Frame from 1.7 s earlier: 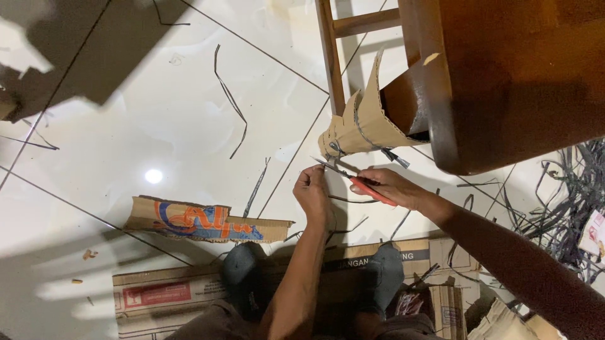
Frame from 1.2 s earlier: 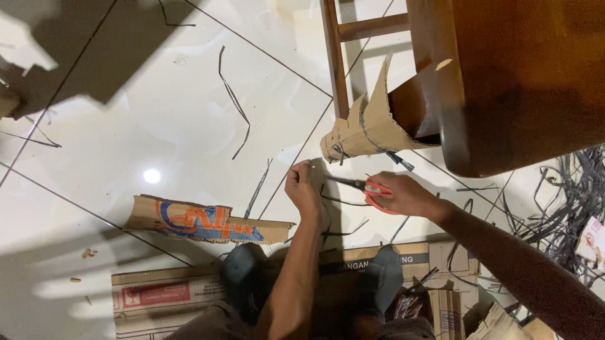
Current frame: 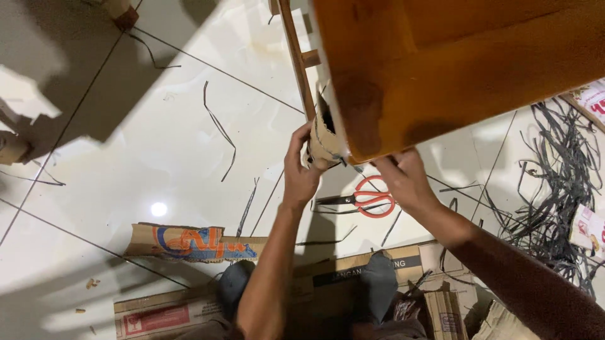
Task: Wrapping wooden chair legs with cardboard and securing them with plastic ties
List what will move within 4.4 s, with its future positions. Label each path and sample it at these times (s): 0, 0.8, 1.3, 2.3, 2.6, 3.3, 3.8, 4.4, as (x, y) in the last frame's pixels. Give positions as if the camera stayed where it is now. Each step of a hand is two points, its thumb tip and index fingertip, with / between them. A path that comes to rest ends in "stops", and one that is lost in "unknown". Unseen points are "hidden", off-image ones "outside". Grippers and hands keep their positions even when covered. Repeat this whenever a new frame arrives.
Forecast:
wooden chair: (435, 66) (435, 55) (465, 39) outside outside (428, 9) (431, 9) (423, 13)
left hand: (328, 162)/(314, 120) (311, 99)/(293, 92) (333, 66)/(330, 79) (349, 59)/(336, 25) (347, 64)/(338, 28) (361, 115)/(345, 95) (348, 109)/(335, 98) (340, 111)/(336, 90)
right hand: (373, 151)/(366, 152) (439, 116)/(433, 124) (443, 112)/(455, 106) (409, 110)/(437, 97) (410, 91)/(436, 90) (482, 120)/(523, 128) (539, 99)/(592, 94) (507, 109)/(537, 98)

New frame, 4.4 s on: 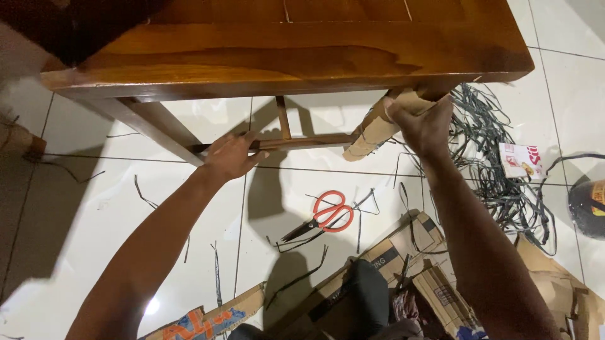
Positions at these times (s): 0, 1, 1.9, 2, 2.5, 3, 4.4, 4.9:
wooden chair: (293, 52) (299, 66) stops
folded cardboard strip with blue print: (448, 304) (448, 304) (451, 315) (449, 318) (457, 242) (319, 206) (288, 147) (284, 146)
black plastic tie: hidden (416, 196) (538, 339) outside (516, 245) (396, 189) (325, 136) (316, 116)
left hand: (264, 153)/(254, 135) (361, 179)/(362, 187) (434, 284)/(430, 278) (430, 295)/(436, 288) (447, 249)/(426, 239) (316, 206)/(322, 197) (240, 153)/(242, 131) (260, 165)/(257, 126)
right hand: (386, 104)/(403, 88) (402, 204)/(405, 199) (484, 329)/(495, 331) (478, 337)/(484, 335) (479, 259)/(475, 259) (372, 212)/(381, 190) (320, 152)/(335, 142) (310, 138)/(325, 127)

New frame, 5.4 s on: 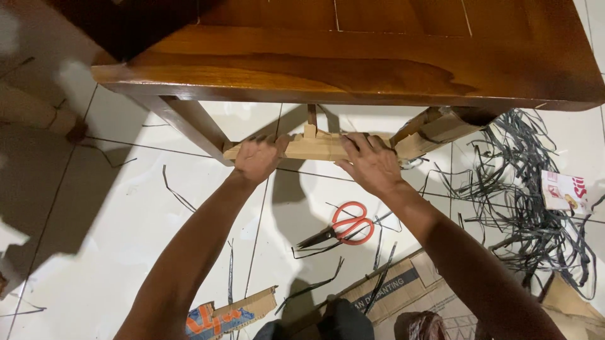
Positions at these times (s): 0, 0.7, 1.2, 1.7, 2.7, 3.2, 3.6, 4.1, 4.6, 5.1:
folded cardboard strip with blue print: (312, 148) (311, 149) (311, 162) (295, 163) (305, 163) stops
black plastic tie: (344, 135) hidden hidden (357, 152) (378, 193) (378, 185) (373, 176) (380, 162) (377, 160) (377, 168)
left hand: (277, 150)/(277, 154) (281, 156)/(274, 156) (283, 177)/(275, 171) (342, 153)/(343, 150) (361, 167)/(354, 175) (361, 166)/(357, 177) (362, 180)/(364, 158) (381, 144)/(367, 151) (384, 149)/(370, 150) (381, 154)/(368, 154)
right hand: (340, 160)/(342, 139) (347, 154)/(348, 149) (350, 163)/(350, 162) (351, 176)/(353, 153) (384, 203)/(375, 201) (380, 180)/(374, 176) (383, 155)/(382, 179) (379, 159)/(380, 172) (376, 160)/(375, 175) (378, 172)/(370, 182)

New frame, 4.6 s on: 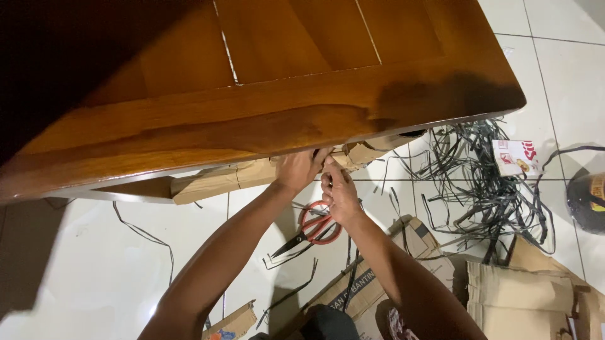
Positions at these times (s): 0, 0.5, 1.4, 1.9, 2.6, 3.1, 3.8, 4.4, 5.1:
black plastic tie: (328, 158) (329, 165) (336, 167) (339, 167) (324, 154) (330, 174) (333, 175) (323, 174) (323, 176)
left hand: (332, 145)/(320, 148) (330, 151)/(318, 153) (329, 167)/(331, 165) (331, 171)/(337, 172) (323, 160)/(321, 168) (328, 160)/(320, 167) (324, 154)/(326, 160) (322, 150)/(324, 149) (313, 160)/(307, 159)
right hand: (327, 158)/(328, 172) (331, 168)/(326, 180) (341, 178)/(332, 178) (345, 175)/(332, 176) (328, 148)/(323, 152) (327, 140)/(316, 144) (340, 178)/(342, 180) (315, 177)/(321, 164) (322, 182)/(317, 187)

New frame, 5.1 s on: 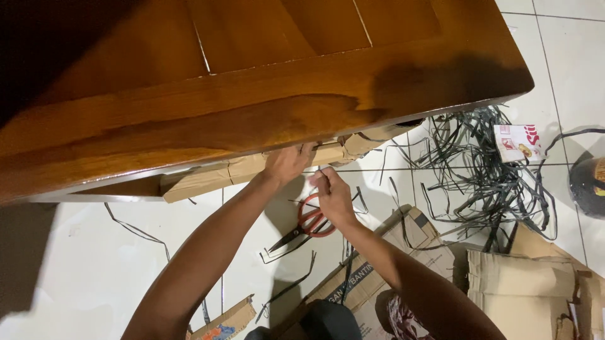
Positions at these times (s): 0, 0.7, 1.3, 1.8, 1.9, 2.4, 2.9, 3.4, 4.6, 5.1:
black plastic tie: (320, 168) (329, 163) (319, 144) (311, 153) (316, 152) (311, 157) (322, 158) (320, 162) (322, 147) (322, 155)
left hand: (309, 152)/(303, 151) (319, 146)/(326, 149) (311, 143)/(313, 145) (304, 137)/(310, 140) (309, 145)/(314, 147) (314, 153)/(309, 159) (316, 138)/(314, 152) (308, 139)/(311, 142) (311, 151)/(323, 142) (292, 147)/(310, 137)
right hand: (318, 175)/(314, 180) (328, 166)/(322, 168) (325, 149)/(319, 140) (324, 124)/(318, 121) (324, 111)/(318, 108) (332, 135)/(324, 126) (322, 169)/(312, 165) (320, 176)/(317, 194) (326, 154)/(320, 163) (308, 174)/(320, 158)

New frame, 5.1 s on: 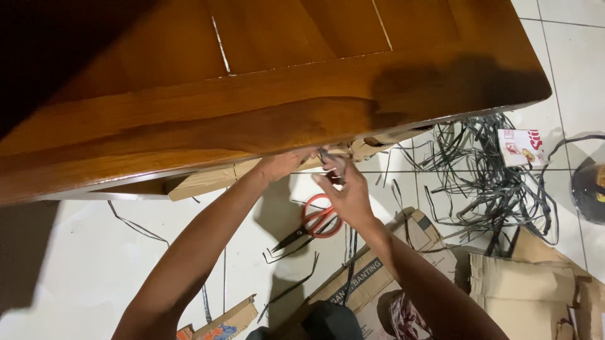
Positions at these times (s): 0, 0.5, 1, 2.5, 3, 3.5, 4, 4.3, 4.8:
black plastic tie: (327, 157) (343, 172) (325, 162) (325, 163) (326, 160) (330, 162) (331, 160) (329, 159) (329, 152)
left hand: (296, 148)/(315, 138) (331, 155)/(343, 154) (316, 160)/(332, 151) (321, 155)/(323, 153) (323, 154)/(328, 150) (324, 165)/(328, 158) (322, 169)/(326, 165) (324, 163)/(322, 161) (318, 142)/(317, 159)
right hand: (314, 176)/(326, 160) (326, 164)/(325, 160) (333, 160)/(333, 166) stops

